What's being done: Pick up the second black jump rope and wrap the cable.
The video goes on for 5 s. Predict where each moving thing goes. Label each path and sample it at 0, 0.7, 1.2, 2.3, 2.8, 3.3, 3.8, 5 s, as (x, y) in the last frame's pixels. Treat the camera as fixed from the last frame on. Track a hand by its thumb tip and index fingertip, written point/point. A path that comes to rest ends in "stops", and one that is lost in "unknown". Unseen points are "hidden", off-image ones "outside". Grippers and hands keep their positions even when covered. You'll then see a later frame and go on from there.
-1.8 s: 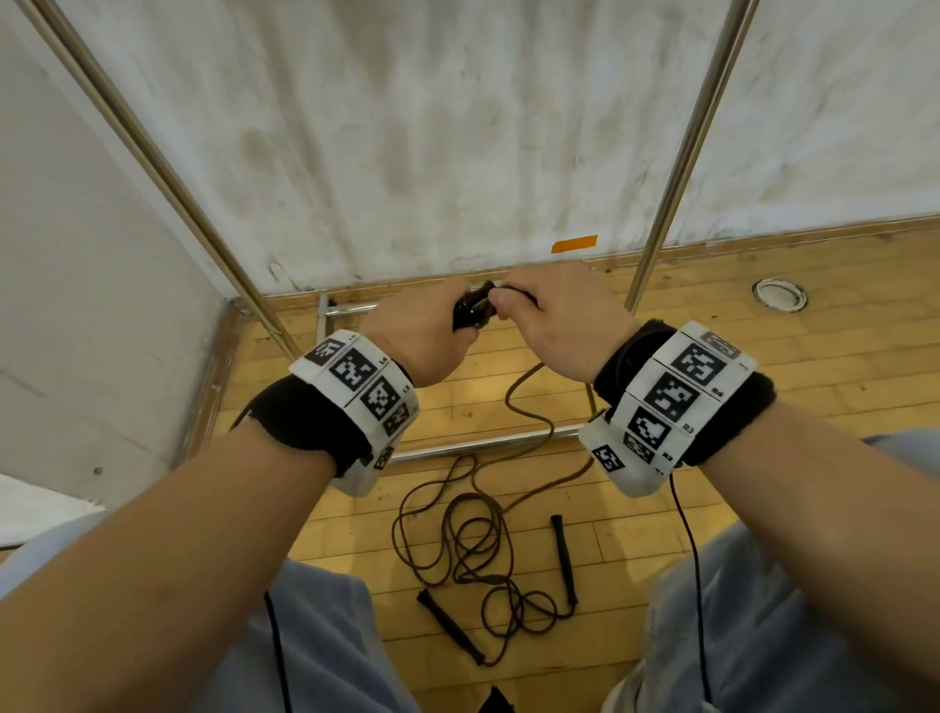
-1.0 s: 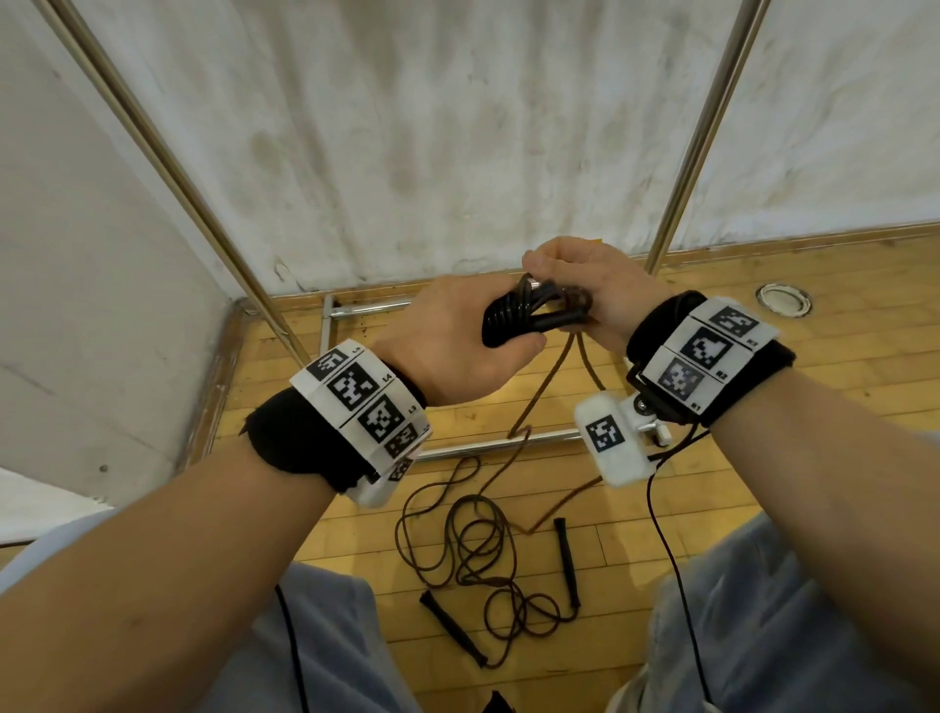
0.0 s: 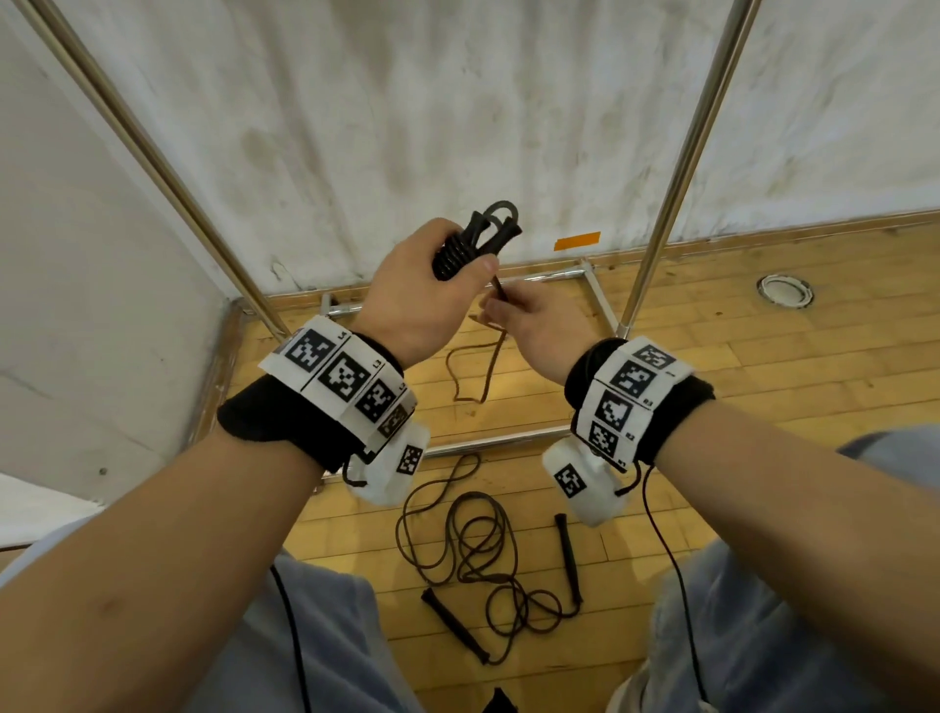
black jump rope with ribbed handles: (457, 253) (427, 273) (491, 326) (460, 267) (460, 254) (429, 282) (483, 325) (461, 252)
left hand: (494, 247)/(479, 249) (443, 283)/(420, 260) (498, 340)/(499, 318) (496, 268)/(465, 262) (498, 257)/(479, 258) (446, 293)/(427, 275) (518, 348)/(498, 335) (503, 243)/(463, 272)
right hand: (488, 296)/(477, 308) (488, 290)/(511, 332) (500, 275)/(513, 306) (493, 285)/(482, 305) (484, 313)/(464, 326) (479, 306)/(497, 338) (501, 265)/(505, 289) (493, 271)/(487, 307)

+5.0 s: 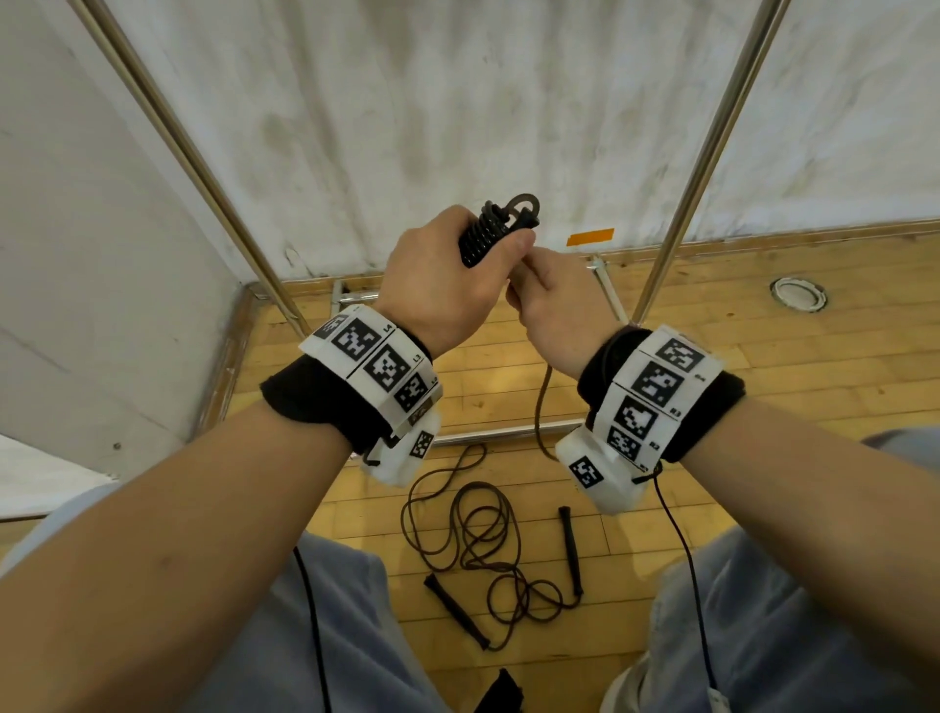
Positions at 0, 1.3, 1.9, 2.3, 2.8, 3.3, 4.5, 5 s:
black jump rope with ribbed handles: (483, 237) (477, 285) (508, 317) (508, 270) (478, 254) (481, 263) (487, 276) (501, 282)
left hand: (526, 229)/(485, 257) (485, 296)/(470, 278) (546, 340)/(526, 321) (561, 279)/(537, 279) (507, 255)/(498, 263) (518, 277)/(489, 278) (518, 307)/(516, 301) (512, 255)/(522, 276)
right hand: (513, 257)/(507, 293) (504, 268)/(513, 293) (517, 249)/(522, 279) (519, 219)/(510, 246) (507, 264)/(506, 290) (521, 263)/(512, 294) (505, 243)/(519, 284) (524, 214)/(521, 267)

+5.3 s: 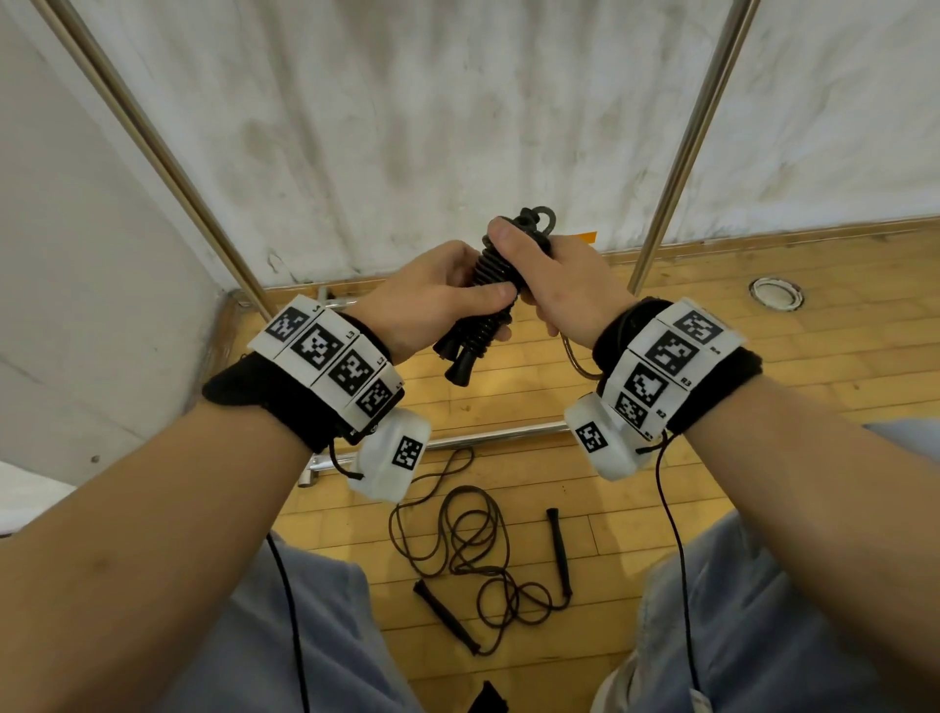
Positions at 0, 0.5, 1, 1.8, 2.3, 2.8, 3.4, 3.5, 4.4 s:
black jump rope with ribbed handles: (489, 281) (475, 276) (475, 271) (490, 284) (479, 270) (479, 265) (464, 264) stops
left hand: (510, 290)/(498, 278) (507, 305)/(506, 288) (503, 282)/(503, 286) (515, 306)/(520, 276) (521, 310)/(516, 268) (518, 285)/(488, 242) (491, 263)/(468, 225) (481, 252)/(458, 219) (477, 225)/(470, 225)
right hand: (487, 222)/(509, 289) (489, 236)/(506, 310) (499, 227)/(509, 303) (488, 238)/(509, 297) (482, 226)/(504, 292) (481, 226)/(493, 292) (493, 244)/(478, 255) (506, 245)/(477, 249) (498, 251)/(492, 282)

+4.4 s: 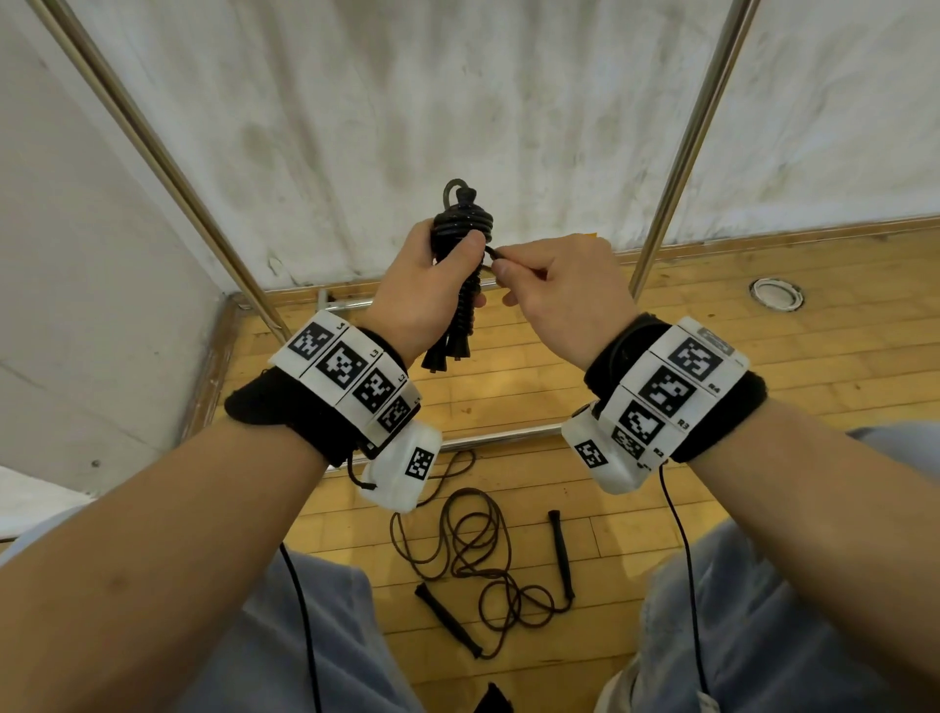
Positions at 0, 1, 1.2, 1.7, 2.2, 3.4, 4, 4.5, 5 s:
black jump rope with ribbed handles: (458, 266) (474, 267) (474, 266) (473, 264) (474, 264) (480, 278) (453, 260) (462, 261) (450, 258)
left hand: (478, 229)/(471, 228) (505, 278)/(514, 244) (506, 263)/(513, 242) (498, 257)/(502, 245) (500, 256)/(503, 248) (474, 233)/(491, 260) (486, 228)/(466, 243) (496, 250)/(483, 248) (496, 260)/(486, 250)
right hand: (499, 255)/(493, 285) (488, 254)/(491, 282) (492, 244)/(495, 282) (510, 255)/(511, 247) (508, 263)/(509, 252) (492, 279)/(496, 271) (478, 272)/(470, 289) (502, 274)/(482, 275) (519, 245)/(503, 262)

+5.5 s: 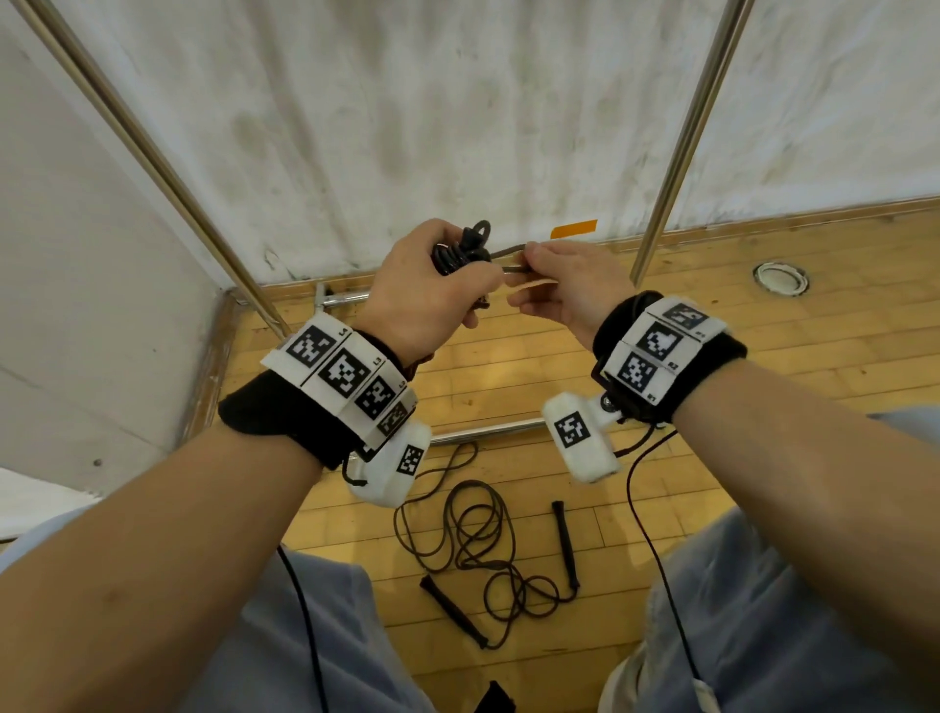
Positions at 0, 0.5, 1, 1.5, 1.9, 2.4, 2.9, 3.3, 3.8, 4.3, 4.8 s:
black jump rope with ribbed handles: (457, 257) (455, 266) (474, 276) (472, 279) (457, 261) (482, 277) (469, 282) (477, 264) (497, 282) (488, 265) (451, 286)
left hand: (501, 265)/(482, 255) (497, 251)/(480, 261) (522, 293)/(510, 288) (533, 299)/(486, 251) (509, 254)/(472, 243) (520, 296)/(514, 292) (520, 302)/(474, 259) (526, 259)/(497, 241) (545, 297)/(530, 292) (545, 267)/(528, 249) (484, 256)/(465, 204)
right hand: (528, 247)/(511, 256) (490, 280)/(483, 289) (523, 239)/(545, 301) (527, 240)/(550, 300) (507, 263)/(501, 289) (540, 241)/(554, 290) (532, 248)/(549, 307) (517, 247)/(510, 291) (538, 253)/(549, 298) (545, 253)/(553, 301) (516, 264)/(517, 287)

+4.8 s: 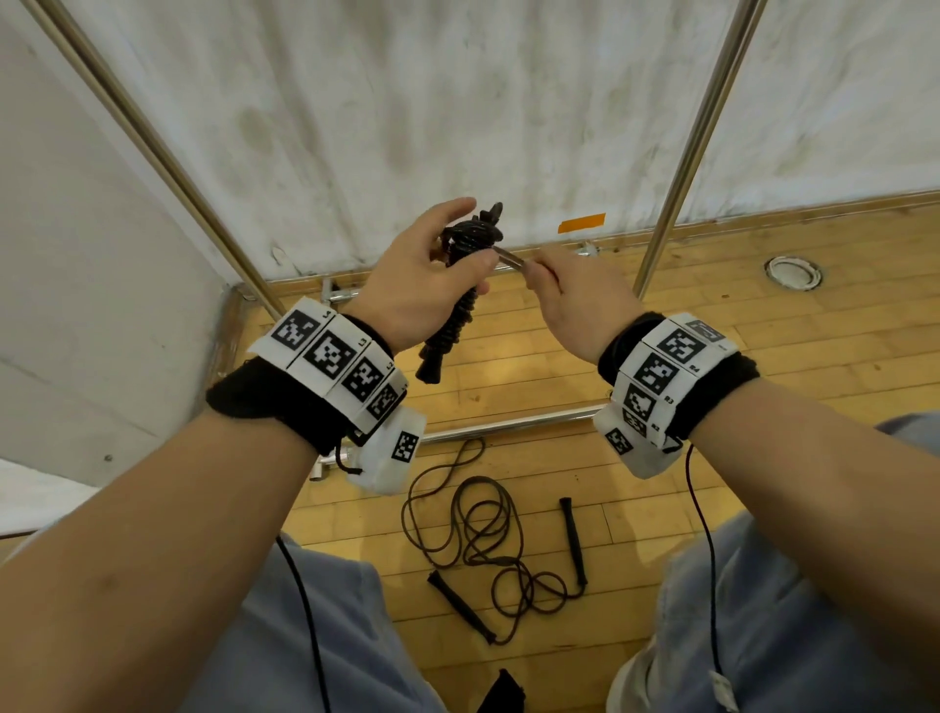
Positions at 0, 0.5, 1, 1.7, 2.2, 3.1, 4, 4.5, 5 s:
black jump rope with ribbed handles: (461, 282) (458, 270) (476, 290) (456, 264) (458, 238) (455, 224) (476, 260) (475, 270) (468, 300)
left hand: (495, 251)/(476, 198) (503, 262)/(467, 235) (509, 266)/(483, 251) (483, 261)/(448, 223) (485, 220)/(431, 206) (474, 220)/(457, 194) (484, 240)/(488, 214) (498, 272)/(506, 234) (490, 260)/(501, 248)
right hand: (527, 260)/(527, 283) (520, 271)/(507, 286) (517, 277)/(513, 284) (509, 284)/(498, 279) (498, 241)/(495, 243) (499, 230)/(483, 210) (520, 241)/(511, 234) (514, 260)/(517, 252) (503, 274)/(513, 269)

